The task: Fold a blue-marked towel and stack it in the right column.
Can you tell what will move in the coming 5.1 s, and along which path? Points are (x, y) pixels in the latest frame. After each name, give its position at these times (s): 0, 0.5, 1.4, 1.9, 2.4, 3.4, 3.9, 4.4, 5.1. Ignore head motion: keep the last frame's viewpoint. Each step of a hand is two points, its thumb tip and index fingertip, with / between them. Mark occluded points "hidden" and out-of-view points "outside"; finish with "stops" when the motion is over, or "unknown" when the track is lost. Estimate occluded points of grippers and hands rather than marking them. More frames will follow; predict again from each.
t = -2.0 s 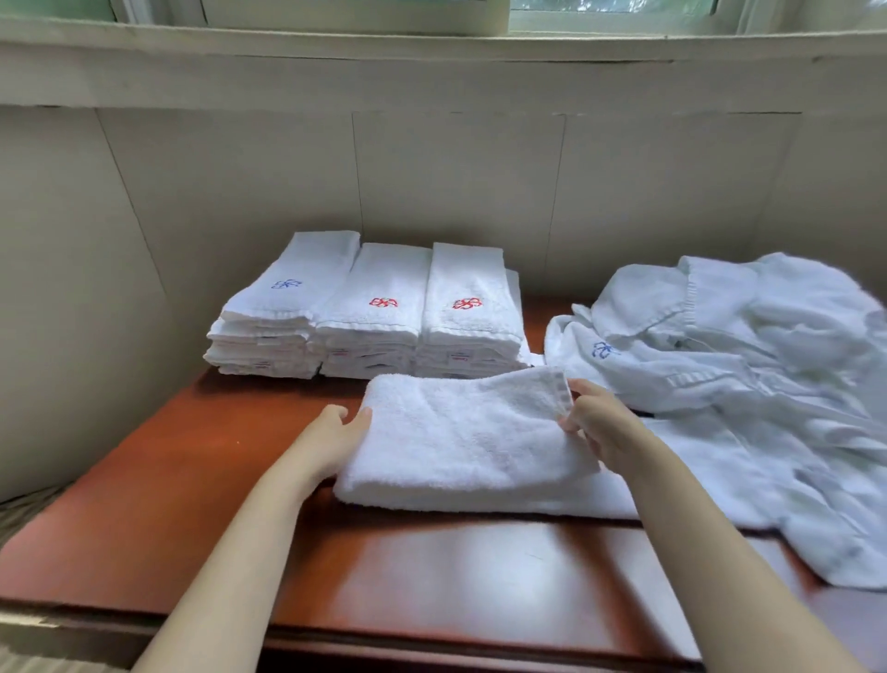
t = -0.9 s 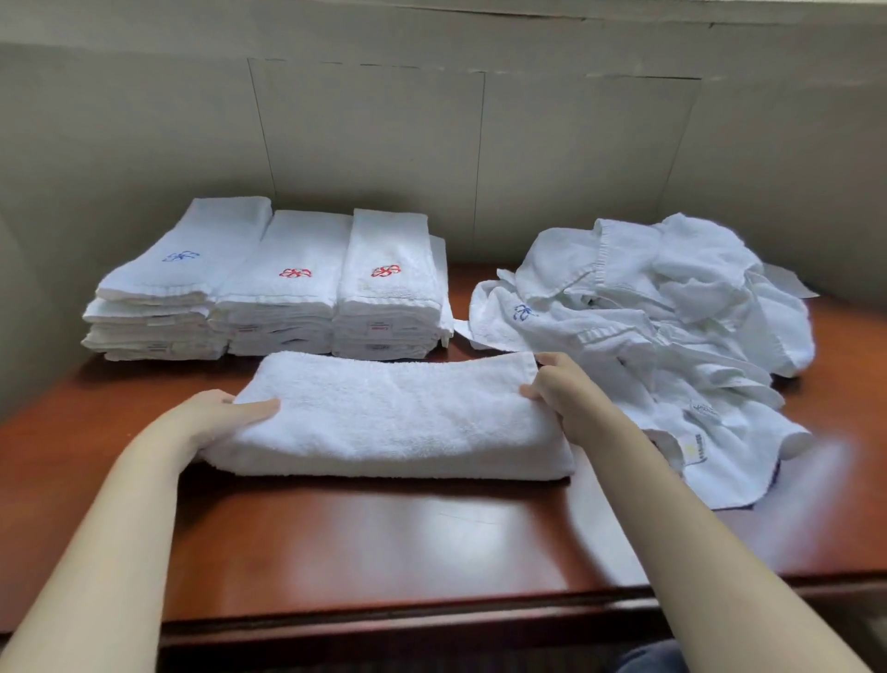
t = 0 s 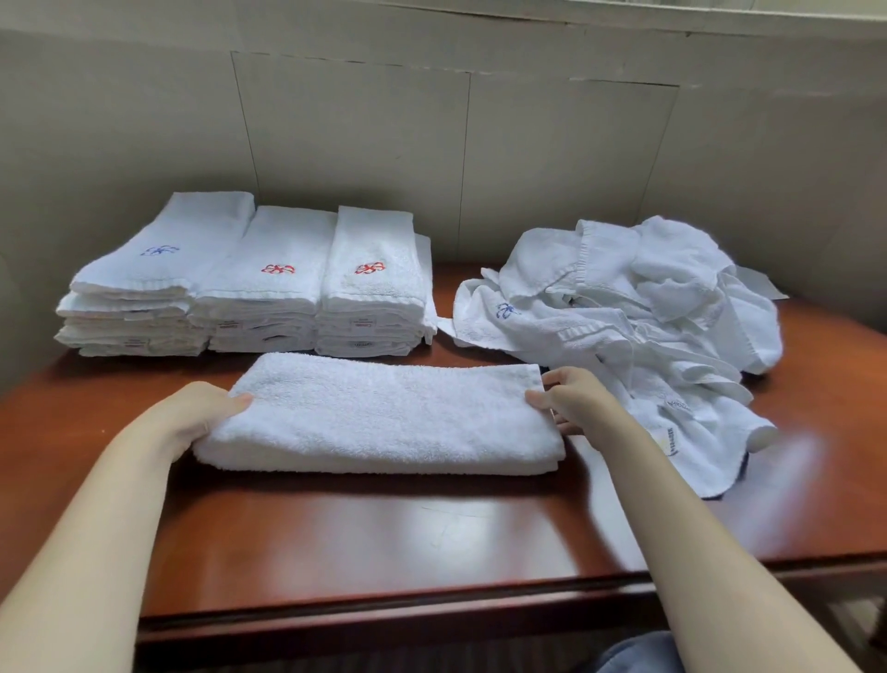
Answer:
white towel with purple-blue flower: (385, 415) (378, 416) (381, 370) (352, 444) (371, 435) (348, 430) (364, 510) (395, 514) (301, 342)
left hand: (247, 398)/(234, 406) (278, 402)/(249, 412) (298, 308)/(278, 285) (296, 416)/(291, 422) (280, 407)/(283, 406) (217, 427)/(224, 436) (270, 483)/(252, 522) (373, 379)/(370, 411) (240, 220)/(227, 176)
right hand: (526, 400)/(535, 396) (461, 388)/(472, 351) (371, 328)/(359, 318) (476, 349)/(485, 349) (439, 389)/(453, 369) (216, 545)/(213, 505) (389, 372)/(399, 386) (444, 418)/(478, 355) (351, 188)/(368, 156)

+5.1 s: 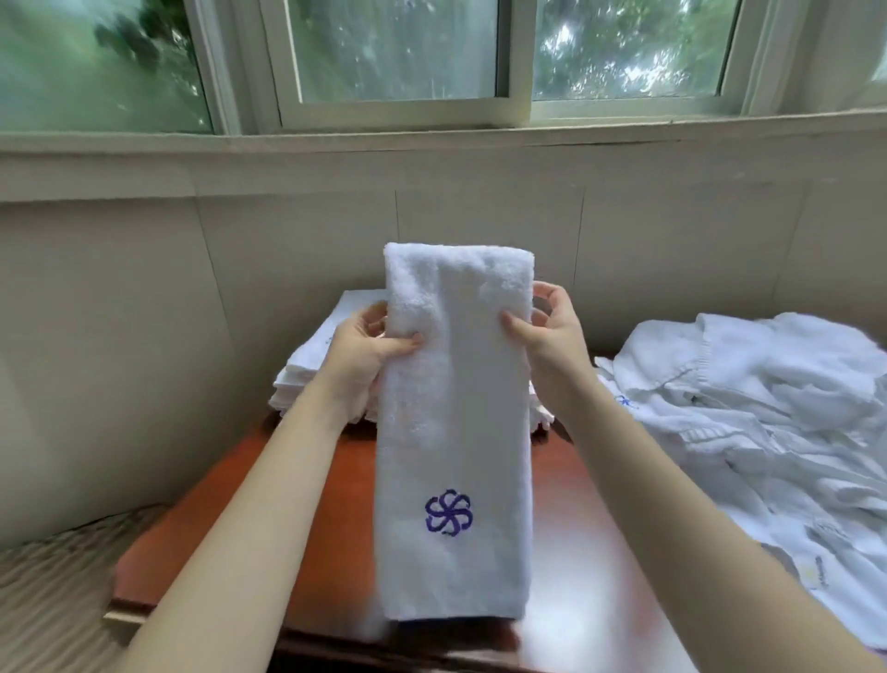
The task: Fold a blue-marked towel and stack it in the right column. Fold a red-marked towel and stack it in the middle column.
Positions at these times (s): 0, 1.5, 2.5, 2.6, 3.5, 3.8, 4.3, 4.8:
white towel with purple-blue flower: (455, 430) (418, 341) (417, 330) stops
left hand: (423, 340)/(417, 311) (403, 312)/(396, 308) (406, 370)/(380, 345) (423, 370)/(399, 342) (658, 446)/(655, 441) (633, 464)/(644, 451) (702, 507)/(674, 471) (706, 513)/(679, 470)
right hand: (500, 316)/(514, 292) (441, 317)/(454, 302) (447, 398)/(454, 361) (486, 397)/(491, 365) (738, 455)/(734, 447) (740, 471)/(729, 462) (783, 540)/(784, 537) (765, 540)/(759, 537)

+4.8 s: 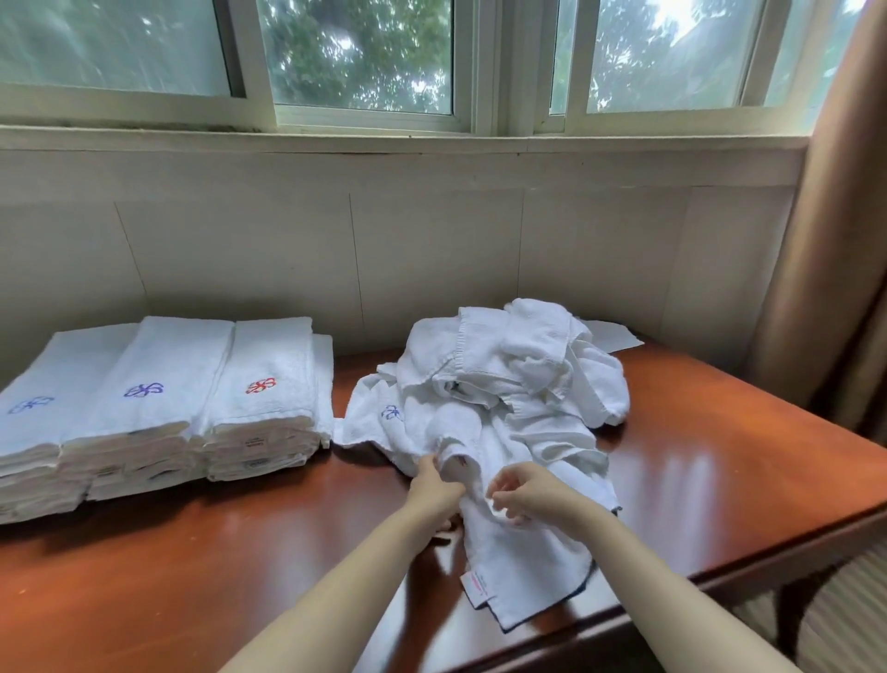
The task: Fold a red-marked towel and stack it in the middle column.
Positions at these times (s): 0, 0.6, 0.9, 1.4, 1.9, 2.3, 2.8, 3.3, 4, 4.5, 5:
white towel with red flower: hidden (531, 344) (520, 351) (434, 390) (238, 527) (224, 537) (231, 541) (190, 553) outside (189, 539) (226, 636)
left hand: (456, 490)/(439, 456) (505, 383)/(508, 382) (471, 361)/(495, 382) (381, 408)/(396, 399) (31, 528)/(40, 534) (138, 576)/(146, 506) (136, 578)/(161, 517) (147, 486)/(129, 524) unknown
right hand: (496, 500)/(490, 499) (540, 361)/(544, 365) (491, 377)/(490, 377) (472, 436)/(463, 437) (396, 495)/(385, 475) (341, 519)/(332, 494) (331, 464)/(337, 465) (222, 453)/(220, 450) (400, 44)/(406, 58) (349, 255)/(372, 247) (287, 530)/(294, 502)

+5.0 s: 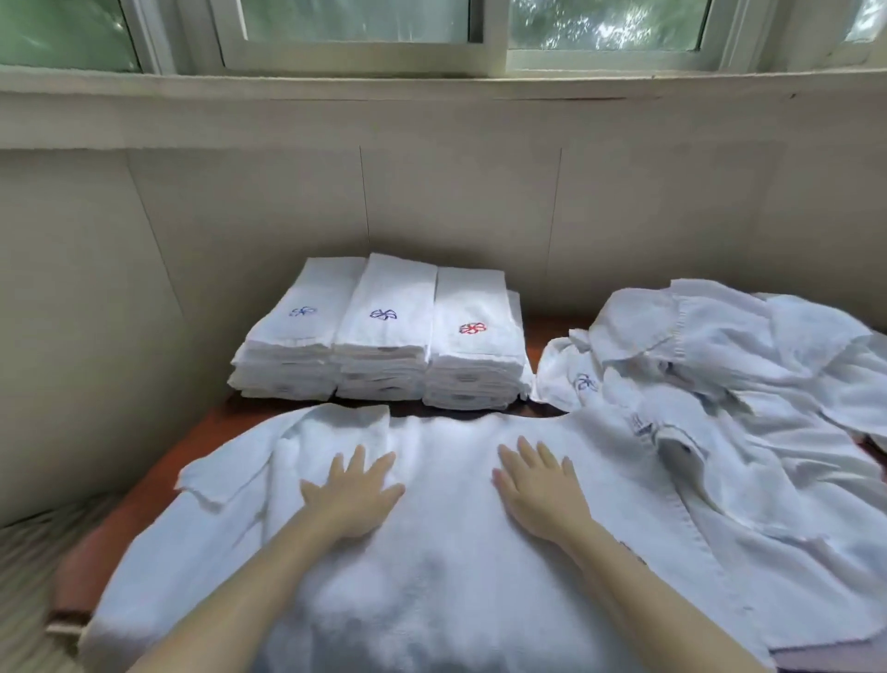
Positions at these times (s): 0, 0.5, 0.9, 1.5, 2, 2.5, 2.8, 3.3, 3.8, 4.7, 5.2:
white towel with red flower: (443, 541) (430, 541) (427, 546) (409, 549) (399, 550) (430, 541) (430, 536) (406, 549) (423, 544) (417, 550) (408, 568)
left hand: (400, 482)/(390, 451) (357, 435)/(338, 412) (190, 481)/(172, 461) (19, 523)/(12, 497) (290, 462)/(287, 447) (409, 431)/(420, 405) (354, 423)/(348, 406) (267, 435)/(262, 435) (272, 436)/(227, 396) (198, 466)/(215, 454) (210, 514)/(217, 481)
right hand: (499, 468)/(499, 444) (504, 440)/(509, 415) (512, 437)/(517, 431) (316, 498)/(320, 470) (353, 492)/(351, 484) (594, 444)/(588, 428) (596, 435)/(587, 394) (600, 443)/(597, 414) (620, 411)/(620, 400) (684, 478)/(669, 463) (668, 529)/(671, 553)

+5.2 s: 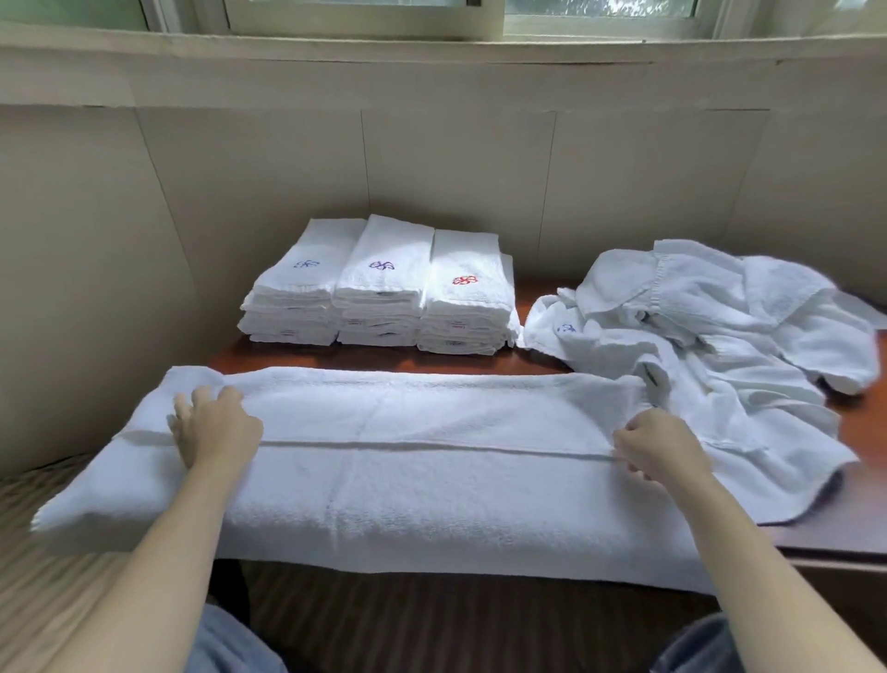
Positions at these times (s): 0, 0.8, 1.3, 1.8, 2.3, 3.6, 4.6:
white towel with red flower: (402, 472) (397, 467) (422, 470) (440, 464) (437, 465) (411, 465) (396, 461)
left hand: (227, 426)/(232, 402) (385, 382)/(386, 383) (501, 402)/(518, 396) (577, 405)/(589, 396) (569, 389)/(570, 391) (286, 398)/(275, 382) (180, 363)/(174, 377)
right hand: (632, 442)/(633, 460) (548, 416)/(557, 408) (634, 435)/(638, 420) (629, 439)/(630, 422) (662, 346)/(657, 364) (499, 412)/(502, 408) (335, 421)/(330, 394)

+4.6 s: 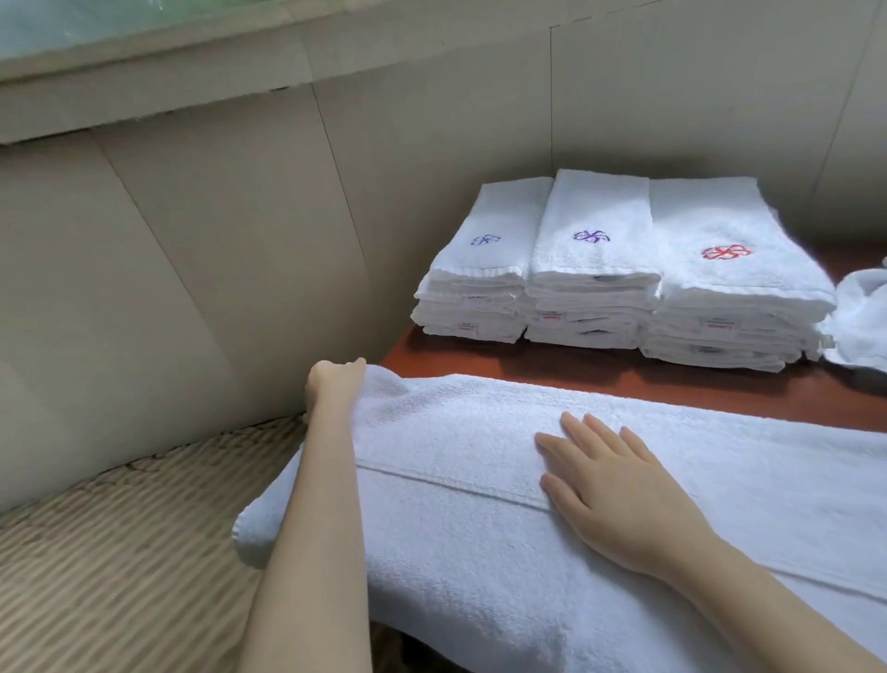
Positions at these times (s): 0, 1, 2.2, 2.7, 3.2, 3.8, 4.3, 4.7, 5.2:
white towel with red flower: (624, 527) (615, 516) (640, 524) (688, 567) (655, 467) (651, 472) (651, 477) (650, 472) (664, 494)
left hand: (356, 360)/(351, 375) (319, 382)/(311, 394) (270, 524)/(264, 520) (204, 441)/(184, 449) (369, 429)/(341, 418) (561, 426)/(560, 399) (847, 456)/(864, 450) (839, 419)/(817, 422) (811, 433)/(759, 434)
right hand: (544, 467)/(530, 420) (544, 467)/(531, 433) outside outside/(747, 588) (813, 467)/(794, 433) (837, 459)/(792, 425) outside outside outside

